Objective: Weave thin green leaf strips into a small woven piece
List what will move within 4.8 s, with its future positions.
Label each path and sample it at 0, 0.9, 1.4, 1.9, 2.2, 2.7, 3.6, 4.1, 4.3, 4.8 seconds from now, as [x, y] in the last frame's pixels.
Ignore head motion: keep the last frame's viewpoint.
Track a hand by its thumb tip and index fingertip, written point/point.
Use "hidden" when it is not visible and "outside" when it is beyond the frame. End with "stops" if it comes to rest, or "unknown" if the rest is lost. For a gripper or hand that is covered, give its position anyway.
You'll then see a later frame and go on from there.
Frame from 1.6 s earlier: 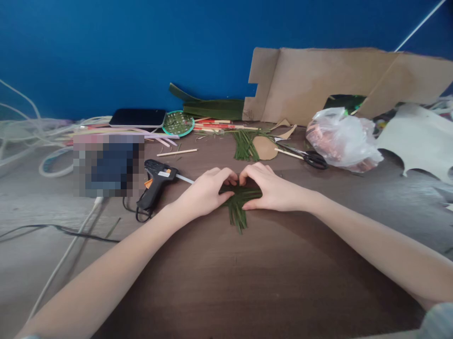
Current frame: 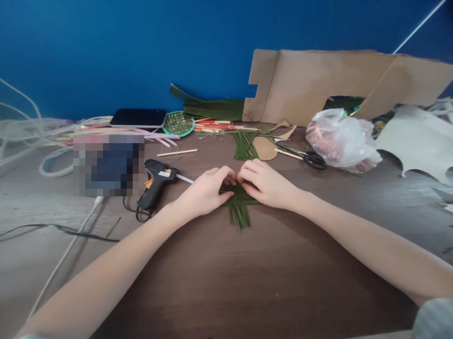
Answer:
left hand: [229, 193]/[234, 185] [229, 193]/[234, 183] [229, 193]/[234, 183] [229, 193]/[235, 183] [229, 193]/[234, 183] [228, 193]/[241, 160] [230, 193]/[237, 173] [227, 195]/[223, 180] [225, 195]/[221, 182] [229, 198]/[227, 186]
right hand: [243, 183]/[241, 186] [242, 186]/[243, 182] [242, 185]/[241, 182] [243, 185]/[244, 182] [243, 185]/[243, 185] [248, 184]/[242, 186] [245, 182]/[246, 182] [261, 171]/[250, 172] [255, 176]/[249, 179] [239, 196]/[236, 194]

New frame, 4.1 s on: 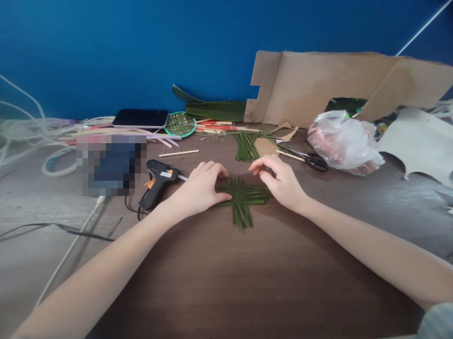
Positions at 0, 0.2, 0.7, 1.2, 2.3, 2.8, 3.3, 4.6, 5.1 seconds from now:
left hand: [228, 196]/[224, 181] [227, 196]/[222, 182] [230, 199]/[229, 186] [221, 181]/[223, 178] [223, 184]/[216, 189] [222, 185]/[216, 190] [221, 183]/[216, 188] stops
right hand: [263, 172]/[252, 173] [257, 177]/[251, 180] [241, 197]/[238, 195] [241, 197]/[237, 196] [241, 196]/[231, 188] stops

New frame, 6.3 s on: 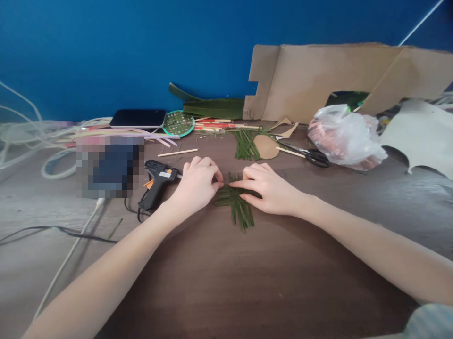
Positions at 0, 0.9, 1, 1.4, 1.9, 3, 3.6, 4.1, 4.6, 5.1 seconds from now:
woven green leaf piece: [238, 198] [238, 197] [238, 197] [238, 197] [238, 197] [236, 191] stops
left hand: [220, 181]/[219, 185] [215, 181]/[219, 186] [215, 181]/[218, 187] [214, 181]/[217, 186] [214, 183]/[216, 187] [228, 191]/[224, 182] [228, 191]/[226, 185] [228, 191]/[231, 182] [229, 191]/[226, 183] [221, 190]/[224, 183]
right hand: [241, 194]/[230, 187] [241, 194]/[231, 187] [241, 194]/[231, 186] [240, 194]/[230, 186] [241, 195]/[231, 186] [241, 188]/[243, 181] [240, 188]/[244, 183] [240, 189]/[240, 182] [245, 183]/[243, 185] [241, 196]/[243, 196]

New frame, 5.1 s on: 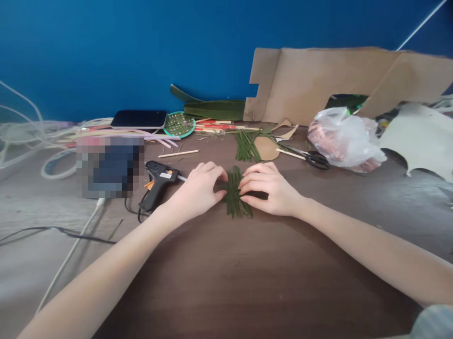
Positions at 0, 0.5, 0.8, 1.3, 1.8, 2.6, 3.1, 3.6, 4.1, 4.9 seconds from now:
left hand: [222, 191]/[225, 184] [226, 195]/[224, 188] [226, 195]/[225, 189] [226, 195]/[225, 188] [226, 195]/[225, 189] [224, 189]/[225, 188] [221, 188]/[226, 188] [223, 188]/[226, 188] [221, 182]/[227, 184] [218, 193]/[227, 197]
right hand: [241, 197]/[243, 198] [239, 194]/[240, 187] [239, 194]/[236, 186] [239, 194]/[234, 187] [239, 194]/[234, 187] [239, 195]/[240, 194] stops

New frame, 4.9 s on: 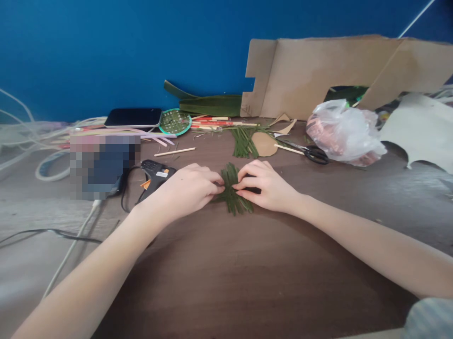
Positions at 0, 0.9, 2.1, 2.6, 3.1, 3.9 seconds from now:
left hand: [216, 191]/[225, 194] [209, 186]/[225, 192] [223, 200]/[221, 192] [222, 189]/[224, 192] [229, 196]/[229, 200] [229, 195]/[229, 199]

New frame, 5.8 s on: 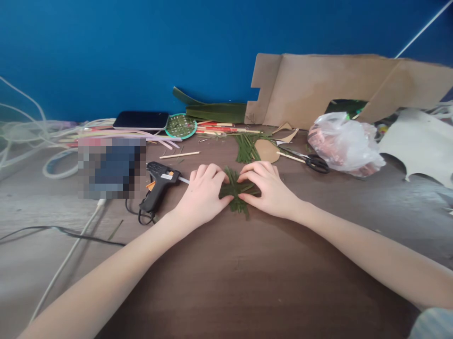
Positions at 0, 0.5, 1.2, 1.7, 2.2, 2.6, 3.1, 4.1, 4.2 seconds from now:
woven green leaf piece: [236, 190] [236, 191] [236, 191] [239, 198] stops
thin green leaf strip: hidden hidden hidden hidden hidden hidden [244, 158] [220, 162] [210, 157]
left hand: [229, 196]/[226, 186] [228, 196]/[224, 188] [228, 196]/[224, 188] [230, 200]/[225, 192] [233, 198]/[224, 190] [230, 192]/[222, 189] [229, 189]/[222, 189] [218, 161]/[215, 150] [216, 157]/[215, 154]
right hand: [240, 194]/[239, 185] [240, 194]/[240, 187] [240, 194]/[241, 187] [258, 170]/[252, 169] [258, 170]/[246, 164] [258, 171]/[246, 160] [256, 173]/[244, 167] [254, 188]/[234, 173] [254, 191]/[233, 177]

